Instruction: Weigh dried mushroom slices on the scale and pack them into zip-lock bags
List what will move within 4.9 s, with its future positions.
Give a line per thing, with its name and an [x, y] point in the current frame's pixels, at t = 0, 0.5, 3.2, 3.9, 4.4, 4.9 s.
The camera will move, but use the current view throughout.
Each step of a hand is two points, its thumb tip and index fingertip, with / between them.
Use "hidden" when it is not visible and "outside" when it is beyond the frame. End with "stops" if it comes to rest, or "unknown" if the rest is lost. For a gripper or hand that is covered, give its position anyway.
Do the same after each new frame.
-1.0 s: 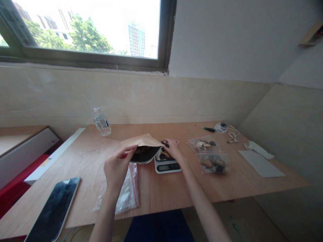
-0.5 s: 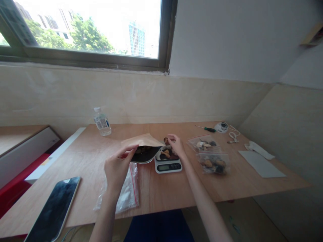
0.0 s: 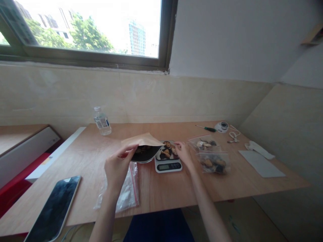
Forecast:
left hand: [134, 148]/[135, 146] [135, 148]/[136, 146] [141, 154]/[143, 151] [140, 153]/[142, 150] [146, 156]/[148, 153] [144, 155]/[146, 152]

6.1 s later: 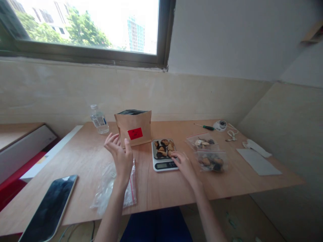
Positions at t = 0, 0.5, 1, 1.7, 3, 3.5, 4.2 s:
clear zip-lock bag with red seal: hidden hidden [124, 178] [141, 166] [138, 160] [148, 161] [145, 164]
left hand: [127, 139]/[119, 134] [134, 179]/[130, 175] [132, 176]/[131, 179] [145, 185]/[147, 175] [134, 166]/[134, 164] [143, 165]/[144, 162] [139, 165]/[139, 165]
right hand: [174, 157]/[170, 156] [173, 175]/[165, 173] [147, 189]/[140, 185] [148, 178]/[145, 181] [170, 151]/[168, 148] [169, 146]/[168, 141] [159, 152]/[163, 141]

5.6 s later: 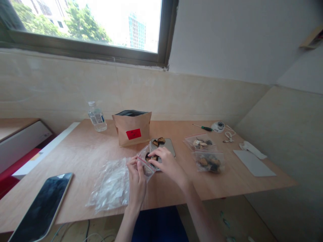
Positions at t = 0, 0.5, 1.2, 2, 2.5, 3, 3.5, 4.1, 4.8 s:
clear zip-lock bag with red seal: [147, 162] [143, 162] [146, 164] [145, 160] [156, 171] [158, 173] [159, 174] [160, 173] [156, 175]
pile of dried mushroom slices: [152, 157] [144, 162] [146, 162] [146, 159] [157, 173] [157, 175] [158, 175] [159, 175] hidden
left hand: [139, 163]/[139, 163] [132, 165]/[133, 165] [134, 165]/[135, 165] [135, 169]/[136, 168] [144, 164]/[143, 159] [144, 164]/[146, 165] [143, 164]/[144, 165] [145, 167]/[145, 167] [148, 171]/[149, 171]
right hand: [148, 159]/[147, 158] [154, 142]/[154, 136] [162, 141]/[161, 139] [147, 174]/[156, 152] [169, 162]/[161, 161] [172, 165]/[169, 165] [178, 165]/[172, 165] [175, 168]/[176, 158] [156, 167]/[154, 172]

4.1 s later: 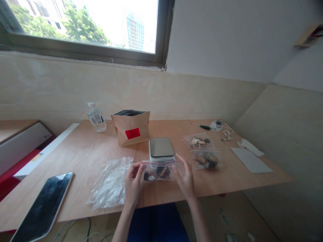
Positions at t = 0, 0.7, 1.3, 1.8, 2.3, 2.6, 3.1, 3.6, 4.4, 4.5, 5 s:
left hand: [144, 165]/[145, 166] [147, 169]/[148, 169] [149, 167]/[150, 167] [151, 167]/[152, 168] [149, 168]/[150, 167] [151, 167]/[152, 167] [144, 165]/[146, 167] [150, 167]/[152, 166] [152, 168]/[153, 168] stops
right hand: [174, 166]/[174, 156] [155, 165]/[153, 170] [155, 166]/[155, 168] [158, 162]/[156, 167] [159, 164]/[160, 169] [157, 167]/[158, 168] [167, 163]/[166, 160] [168, 163]/[166, 164] [165, 166]/[164, 167] [165, 166]/[165, 167] [162, 167]/[161, 167]

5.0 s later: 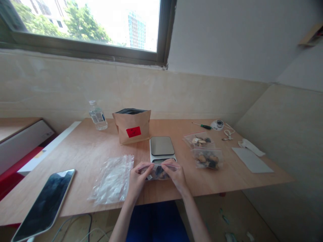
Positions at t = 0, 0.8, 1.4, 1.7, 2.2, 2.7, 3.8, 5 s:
brown kraft paper pouch with red label: [133, 126] [133, 126] [133, 126] [133, 126] [133, 126] [133, 126] [133, 126] [138, 143]
clear zip-lock bag with red seal: [157, 172] [157, 172] [158, 171] [159, 172] [165, 171] [195, 147] [204, 159] [204, 159]
pile of dried mushroom slices: hidden hidden [159, 172] [159, 173] [165, 173] [194, 149] [203, 162] [203, 162]
left hand: [153, 166]/[155, 166] [155, 166]/[155, 165] [150, 163]/[153, 163] [146, 162]/[151, 165] [146, 158]/[155, 164] [136, 158]/[145, 162] [123, 148]/[130, 148] [127, 147]/[127, 147]
right hand: [163, 166]/[162, 166] [159, 164]/[159, 165] [168, 160]/[162, 163] [172, 159]/[165, 164] [185, 154]/[173, 162] [215, 144]/[201, 146] [223, 166]/[226, 162] [137, 164]/[133, 159]

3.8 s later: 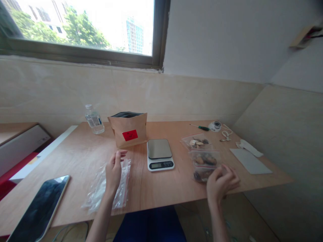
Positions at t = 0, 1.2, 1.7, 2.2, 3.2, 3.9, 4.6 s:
brown kraft paper pouch with red label: [129, 130] [135, 146] [136, 145] [137, 144] [136, 144] [136, 144] [136, 147]
few dried mushroom slices: hidden hidden hidden [137, 160] [157, 148] [161, 147] [161, 147]
left hand: [120, 152]/[127, 152] [123, 152]/[123, 151] [132, 159]/[134, 157] [131, 157]/[132, 156] [124, 149]/[124, 147] [128, 160]/[129, 157] [129, 165]/[129, 162]
right hand: [221, 168]/[225, 164] [133, 168]/[129, 164] unknown

